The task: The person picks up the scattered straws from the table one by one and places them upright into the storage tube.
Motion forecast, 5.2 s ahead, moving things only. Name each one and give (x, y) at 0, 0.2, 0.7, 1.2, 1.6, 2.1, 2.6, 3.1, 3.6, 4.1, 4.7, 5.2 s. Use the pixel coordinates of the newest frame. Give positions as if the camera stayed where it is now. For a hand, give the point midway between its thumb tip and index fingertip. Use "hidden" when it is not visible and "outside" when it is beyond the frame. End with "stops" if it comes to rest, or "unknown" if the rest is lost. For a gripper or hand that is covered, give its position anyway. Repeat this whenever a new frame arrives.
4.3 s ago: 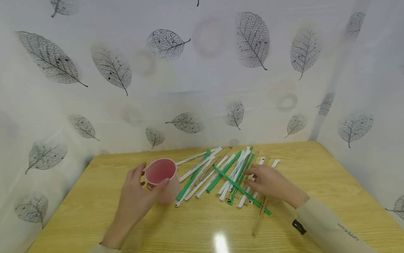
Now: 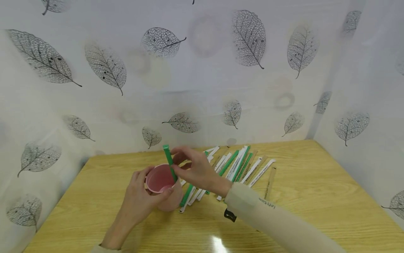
green wrapped straw: (172, 169) (173, 169) (156, 170) stops
brown wrapped straw: (267, 195) (267, 195) (267, 195) (267, 195) (266, 198) (262, 197) (253, 193) (230, 167) (205, 148) (183, 130) (166, 147) (166, 166)
right hand: (171, 162) (172, 161) (207, 164) (259, 193) (262, 207) (260, 208) (247, 197) (228, 165) (206, 139) (188, 119) (172, 135) (169, 156)

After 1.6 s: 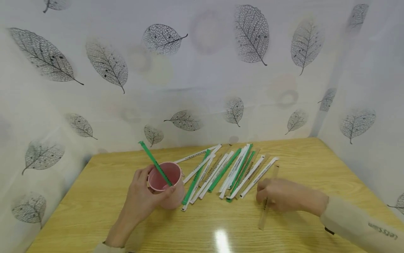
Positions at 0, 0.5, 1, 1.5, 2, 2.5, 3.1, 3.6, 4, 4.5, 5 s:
brown wrapped straw: (269, 197) (265, 196) (256, 192) (232, 166) (207, 146) (184, 128) (167, 146) (167, 165) (169, 166) (160, 164) (160, 164)
right hand: (264, 206) (263, 206) (249, 195) (230, 163) (208, 137) (190, 117) (173, 133) (171, 154) (172, 159) (186, 155) (221, 178)

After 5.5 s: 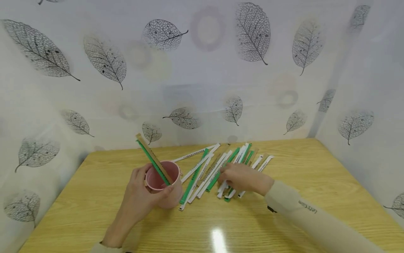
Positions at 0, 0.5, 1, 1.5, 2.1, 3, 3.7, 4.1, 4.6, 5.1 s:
white wrapped straw: (234, 167) (230, 164) (219, 153) (210, 138) (185, 123) (171, 152) (172, 159) (159, 162) stops
white wrapped straw: (255, 164) (255, 164) (255, 164) (255, 164) (255, 164) (255, 164) (255, 164) (255, 164) (250, 173) (247, 179)
right hand: (223, 185) (218, 177) (211, 151) (209, 124) (189, 108) (167, 137) (171, 146) (187, 149) (233, 177) (237, 192)

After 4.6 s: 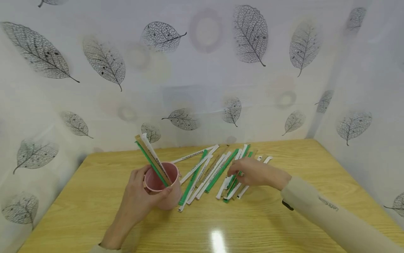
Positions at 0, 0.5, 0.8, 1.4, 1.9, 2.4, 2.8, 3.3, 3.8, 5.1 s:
white wrapped straw: (247, 175) (245, 179) (244, 179) (241, 177) (229, 159) (212, 143) (193, 131) (175, 137) (171, 154) (161, 161)
right hand: (231, 178) (236, 193) (237, 193) (233, 187) (223, 159) (210, 130) (195, 116) (176, 121) (168, 137) (207, 165)

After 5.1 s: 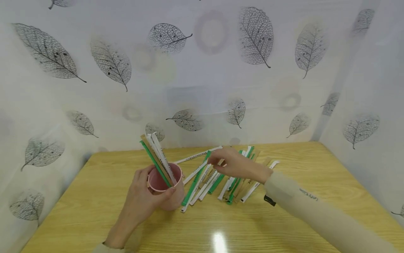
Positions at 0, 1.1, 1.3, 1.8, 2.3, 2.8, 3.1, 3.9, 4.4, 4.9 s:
brown wrapped straw: (242, 183) (246, 177) (245, 176) (241, 175) (239, 152) (226, 140) (210, 130) (175, 142) (173, 157) (174, 160)
right hand: (210, 166) (244, 186) (242, 187) (241, 185) (235, 152) (227, 127) (214, 116) (177, 128) (172, 148) (173, 151)

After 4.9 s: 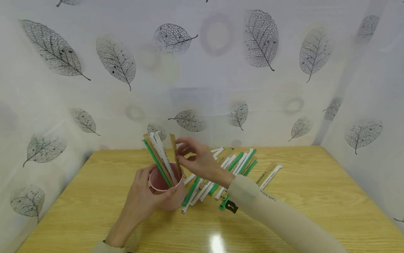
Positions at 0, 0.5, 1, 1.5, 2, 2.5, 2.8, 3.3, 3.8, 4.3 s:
brown wrapped straw: (177, 160) (168, 161) stops
white wrapped straw: (234, 172) (234, 172) (234, 172) (237, 176) (235, 174) (232, 159) (230, 143) (213, 133) (188, 128) (178, 143)
right hand: (176, 151) (202, 159) (228, 183) (230, 187) (224, 181) (223, 158) (224, 139) (214, 119) (188, 114) (177, 131)

